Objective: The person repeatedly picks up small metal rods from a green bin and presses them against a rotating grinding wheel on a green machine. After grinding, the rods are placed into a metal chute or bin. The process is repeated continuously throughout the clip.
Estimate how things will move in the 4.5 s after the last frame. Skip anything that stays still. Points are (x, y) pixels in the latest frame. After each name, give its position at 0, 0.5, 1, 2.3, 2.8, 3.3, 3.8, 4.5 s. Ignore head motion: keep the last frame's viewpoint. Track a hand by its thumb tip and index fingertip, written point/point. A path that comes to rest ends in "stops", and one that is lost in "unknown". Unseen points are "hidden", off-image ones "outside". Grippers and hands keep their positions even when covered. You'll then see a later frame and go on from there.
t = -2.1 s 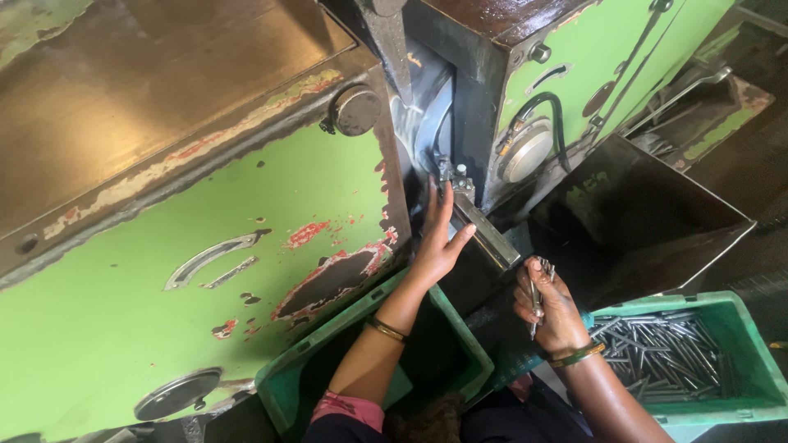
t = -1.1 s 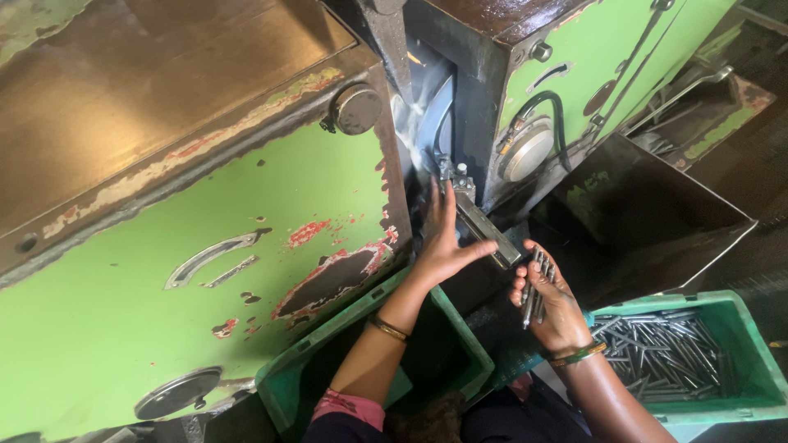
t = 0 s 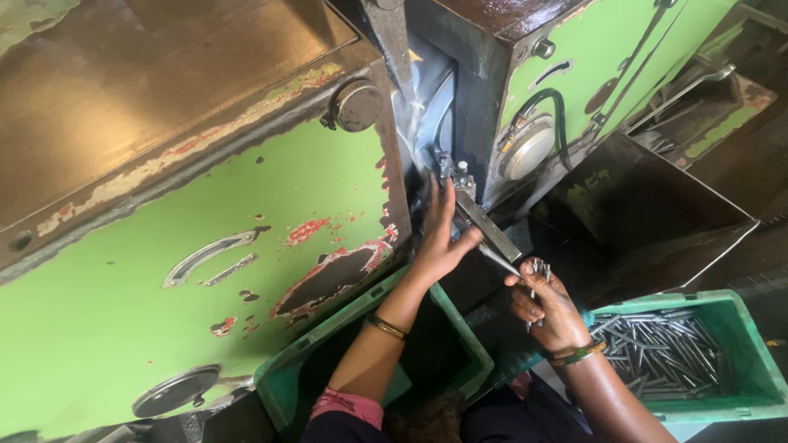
bunch of small metal rods: (536, 293) (537, 287) (537, 282) (534, 276) (540, 276) (539, 277) (531, 277) (531, 272)
left hand: (482, 234)/(447, 176) (473, 222)/(448, 178) (497, 261)/(443, 179) (479, 229)/(446, 178) (495, 260)/(443, 179) (480, 230)/(446, 179) (489, 248)/(443, 179) (479, 226)/(445, 178)
right hand: (530, 267)/(527, 275) (537, 264)/(531, 260) (538, 263)/(532, 252) (534, 265)/(525, 262) (545, 263)/(535, 247) (546, 259)/(527, 246) (522, 277)/(511, 243) (534, 276)/(529, 244)

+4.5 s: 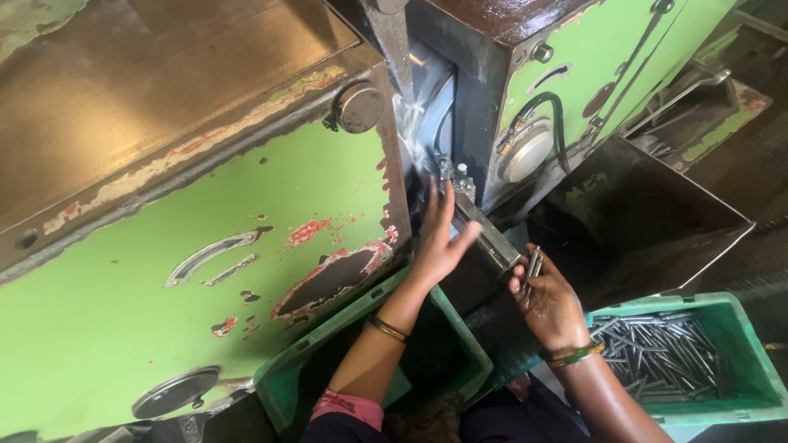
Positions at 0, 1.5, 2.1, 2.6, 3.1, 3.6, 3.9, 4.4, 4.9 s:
bunch of small metal rods: (531, 273) (527, 284) (530, 282) (541, 267) (507, 272) hidden hidden hidden hidden
left hand: (479, 228)/(445, 180) (489, 244)/(446, 180) (496, 265)/(442, 182) (479, 232)/(445, 181) (493, 259)/(443, 181) (466, 220)/(447, 183) (496, 262)/(442, 182) (479, 233)/(446, 181) (461, 232)/(442, 192)
right hand: (533, 278)/(528, 246) (532, 269)/(516, 247) (545, 260)/(531, 251) (551, 264)/(540, 248) (521, 277)/(516, 244) (537, 265)/(518, 245) (535, 268)/(517, 250) (532, 270)/(515, 253) (563, 296)/(534, 269)

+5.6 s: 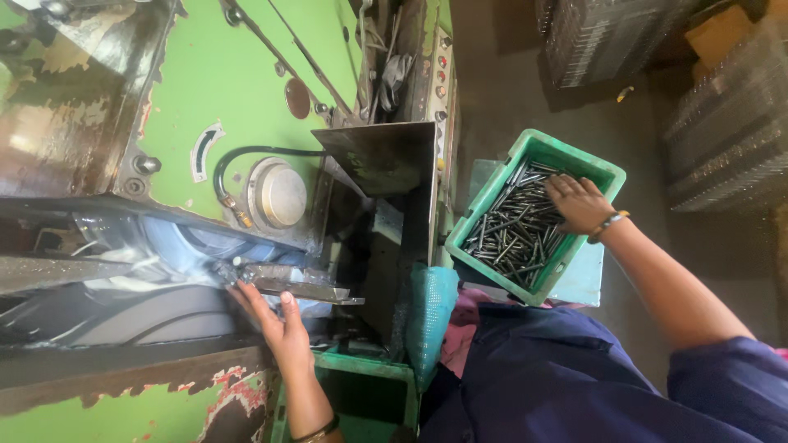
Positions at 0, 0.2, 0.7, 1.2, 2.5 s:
right hand: (558, 231)/(547, 181) (552, 238)/(534, 181) (554, 237)/(538, 188) (550, 239)/(530, 194) (523, 227)/(528, 217)

